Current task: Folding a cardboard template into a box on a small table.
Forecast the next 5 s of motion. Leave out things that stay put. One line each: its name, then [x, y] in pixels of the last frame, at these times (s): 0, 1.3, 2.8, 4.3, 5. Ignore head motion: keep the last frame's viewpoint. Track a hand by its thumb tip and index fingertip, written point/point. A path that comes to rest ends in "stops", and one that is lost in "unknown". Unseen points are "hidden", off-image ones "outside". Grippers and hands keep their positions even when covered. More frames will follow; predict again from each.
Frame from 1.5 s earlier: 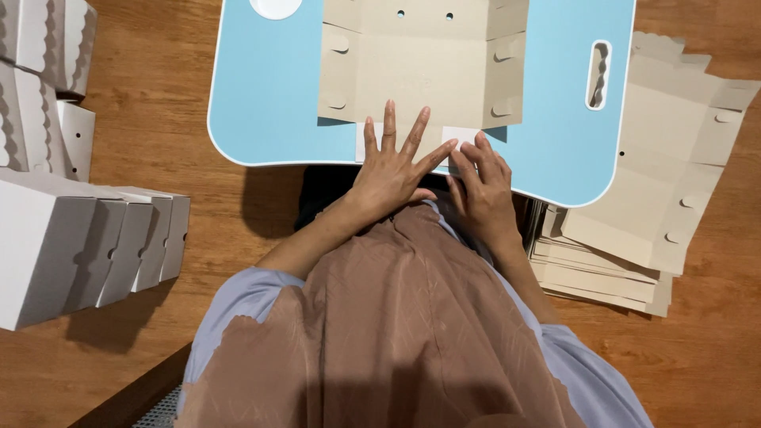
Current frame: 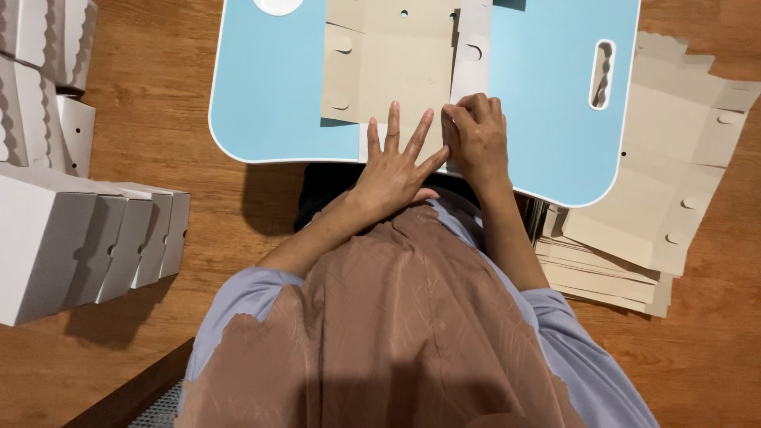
beige and white cardboard box template: [416, 62] [422, 67] [423, 68] [426, 80] [425, 82]
left hand: [437, 199]/[447, 149] [378, 106]/[381, 80] [411, 111]/[399, 64] [453, 153]/[463, 106] [452, 153]/[464, 108]
right hand: [444, 115]/[445, 113] [454, 125]/[448, 96] [455, 125]/[445, 100] outside [455, 25]/outside

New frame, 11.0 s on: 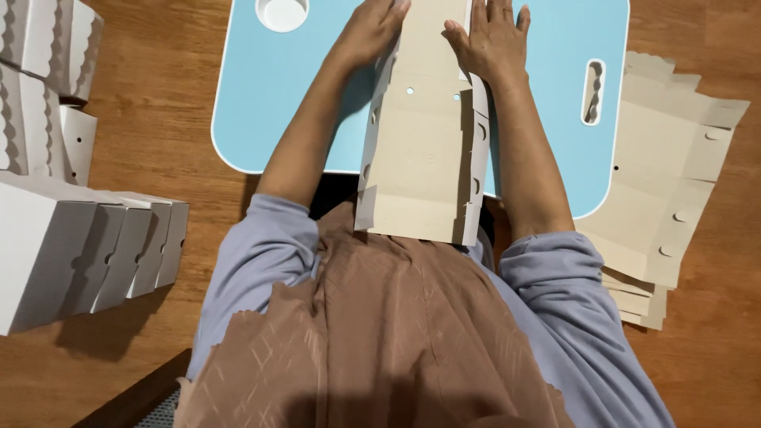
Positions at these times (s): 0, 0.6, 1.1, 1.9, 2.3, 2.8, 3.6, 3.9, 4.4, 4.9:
beige and white cardboard box template: [428, 124] [430, 123] [426, 95] [425, 94] stops
left hand: [408, 8]/outside [431, 165]/[421, 115] [426, 129]/[412, 81] [396, 168]/[376, 98] [406, 206]/[403, 138] [391, 204]/[402, 138] [383, 203]/[402, 139] [384, 186]/[406, 138] [432, 215]/[454, 173] [386, 190]/[380, 167]
right hand: [449, 21]/outside [451, 24]/outside [577, 79]/[605, 31] [431, 178]/[462, 128] [429, 175]/[462, 126] [423, 208]/[454, 150] [422, 223]/[438, 173] [428, 218]/[447, 173] [428, 214]/[447, 173] [435, 208]/[449, 171]

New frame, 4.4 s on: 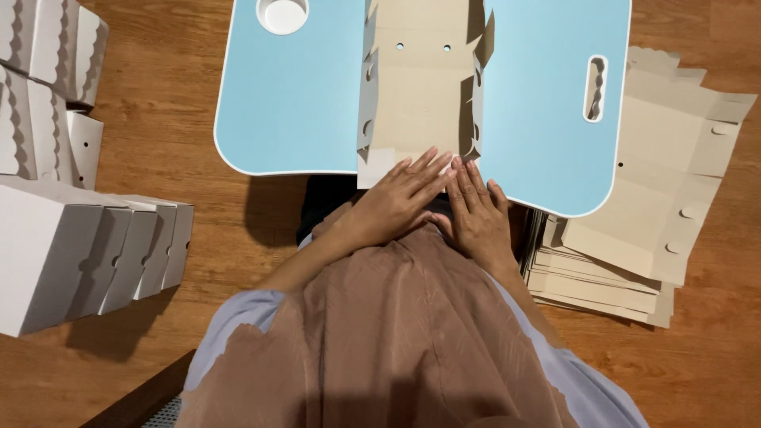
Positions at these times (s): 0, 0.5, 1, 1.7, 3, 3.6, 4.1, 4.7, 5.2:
beige and white cardboard box template: [422, 88] [421, 87] [432, 87] [433, 87] [447, 94] [442, 95] [424, 98] [420, 90] [414, 86]
left hand: [431, 215]/[452, 172] [384, 190]/[379, 167] [387, 179]/[376, 158] [379, 152]/[375, 149] [390, 166]/[384, 161] [381, 137]/[369, 146] [350, 137]/[350, 131] [464, 183]/[464, 164] [454, 168]/[461, 159]
right hand: [427, 213]/[446, 172] [434, 207]/[448, 170] [447, 187]/[459, 164] [455, 183]/[476, 159] [507, 145]/[504, 155] [498, 147]/[497, 160] [485, 147]/[489, 134] [478, 136]/[468, 127] [481, 154]/[475, 141]

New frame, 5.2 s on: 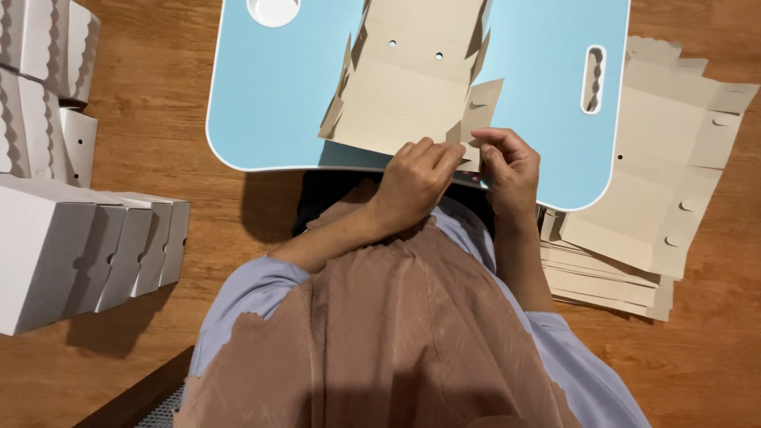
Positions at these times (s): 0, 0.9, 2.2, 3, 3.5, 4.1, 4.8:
beige and white cardboard box template: [411, 78] [408, 72] [415, 74] [453, 81] [456, 78] [469, 72] [476, 75]
left hand: [453, 162]/[460, 153] [452, 154]/[462, 148] [466, 156]/[482, 146] [399, 136]/[409, 112] [392, 146]/[389, 114] [427, 133]/[419, 101] [443, 129]/[437, 98]
right hand: [480, 147]/[474, 134] [461, 145]/[462, 131] [477, 141]/[474, 131] [487, 145]/[490, 127] [409, 156]/[405, 138] [460, 142]/[475, 115] [462, 139]/[471, 113]

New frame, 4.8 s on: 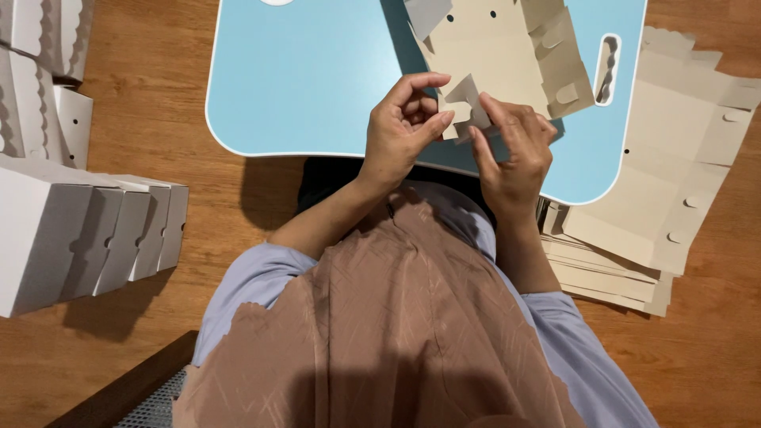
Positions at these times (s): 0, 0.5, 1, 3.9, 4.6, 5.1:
beige and white cardboard box template: [490, 57] [488, 57] [467, 63] [414, 28] [417, 32] [415, 36]
left hand: [453, 114]/[447, 82] [448, 113]/[444, 85] [424, 115]/[413, 82] [489, 11]/[493, 3] [502, 8]/outside [504, 8]/outside
right hand: [471, 125]/[482, 97] [462, 124]/[465, 101] [425, 141]/[424, 119] [500, 1]/[523, 2] outside/[516, 0] outside

